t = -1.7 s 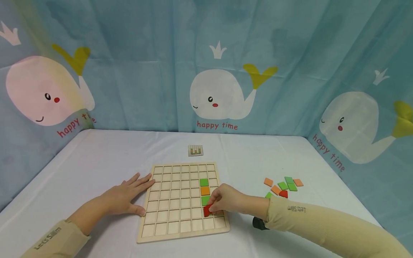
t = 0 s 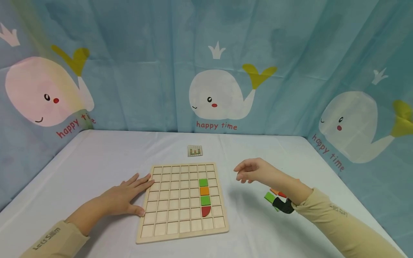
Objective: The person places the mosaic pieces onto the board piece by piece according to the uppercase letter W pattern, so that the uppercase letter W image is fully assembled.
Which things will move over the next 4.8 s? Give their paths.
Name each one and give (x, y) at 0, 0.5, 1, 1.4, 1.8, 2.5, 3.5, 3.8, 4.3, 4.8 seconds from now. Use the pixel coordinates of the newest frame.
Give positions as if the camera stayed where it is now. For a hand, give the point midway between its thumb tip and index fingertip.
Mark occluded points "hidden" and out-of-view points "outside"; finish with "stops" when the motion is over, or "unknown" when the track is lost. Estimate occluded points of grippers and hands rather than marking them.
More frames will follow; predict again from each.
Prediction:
green square tile: (282, 185) (282, 185) (282, 185) (282, 185) (282, 185) (282, 185) (281, 184) (281, 185) (277, 173) (265, 172)
right hand: (232, 176) (252, 165) (259, 165) (265, 167) (268, 170) (274, 180) (279, 188) (279, 189) (274, 176) (262, 174)

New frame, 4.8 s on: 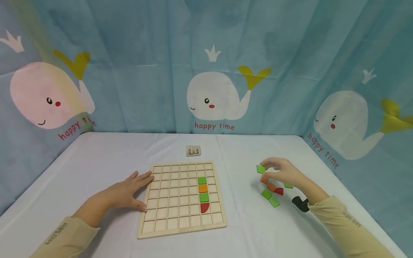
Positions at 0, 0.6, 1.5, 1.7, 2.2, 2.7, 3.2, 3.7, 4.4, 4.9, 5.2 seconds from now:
green square tile: (261, 169) (234, 181) (203, 203) (198, 205) (195, 208) stops
right hand: (258, 172) (231, 184) (200, 209) (195, 210) (191, 214) (193, 210) (210, 191) (235, 176) (257, 175) (262, 182) (262, 181)

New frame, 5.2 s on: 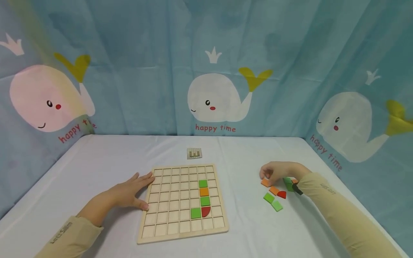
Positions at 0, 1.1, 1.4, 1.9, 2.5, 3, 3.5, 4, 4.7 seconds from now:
orange square tile: (266, 183) (262, 180) (263, 176) (251, 172) (232, 174) (220, 179) (204, 193) (192, 205) (185, 211)
right hand: (264, 184) (261, 183) (262, 180) (249, 173) (229, 174) (217, 179) (202, 194) (189, 206) (181, 212)

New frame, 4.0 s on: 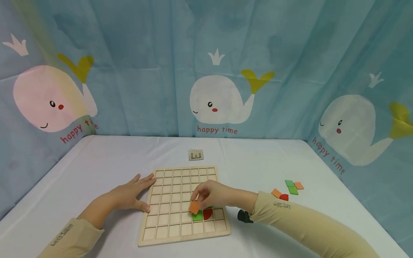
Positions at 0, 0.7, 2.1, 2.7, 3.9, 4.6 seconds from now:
orange square tile: (194, 207) (187, 213) (186, 217) stops
right hand: (191, 208) (183, 213) (208, 188) (233, 176) (267, 200) (269, 202)

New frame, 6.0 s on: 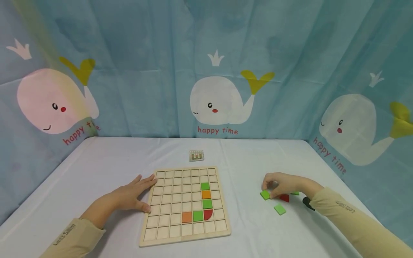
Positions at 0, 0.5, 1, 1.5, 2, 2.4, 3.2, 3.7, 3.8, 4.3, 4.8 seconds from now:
green square tile: (265, 194) (260, 187) (245, 178) (228, 180) (214, 188) (205, 194) (192, 200) (187, 203) stops
right hand: (264, 197) (259, 188) (243, 177) (225, 179) (212, 187) (202, 194) (189, 199) (183, 202) stops

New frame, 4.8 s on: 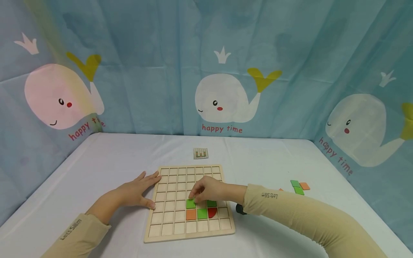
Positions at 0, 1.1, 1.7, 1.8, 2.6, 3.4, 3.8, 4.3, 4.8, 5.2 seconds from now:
orange square tile: (281, 193) (281, 193) (281, 193) (281, 193) (281, 193) (281, 192) (280, 190) (280, 189) (279, 190) (274, 185)
right hand: (188, 203) (218, 180) (241, 171) (245, 171) (271, 189) (277, 196) (278, 195) (278, 196) (276, 195) (266, 186)

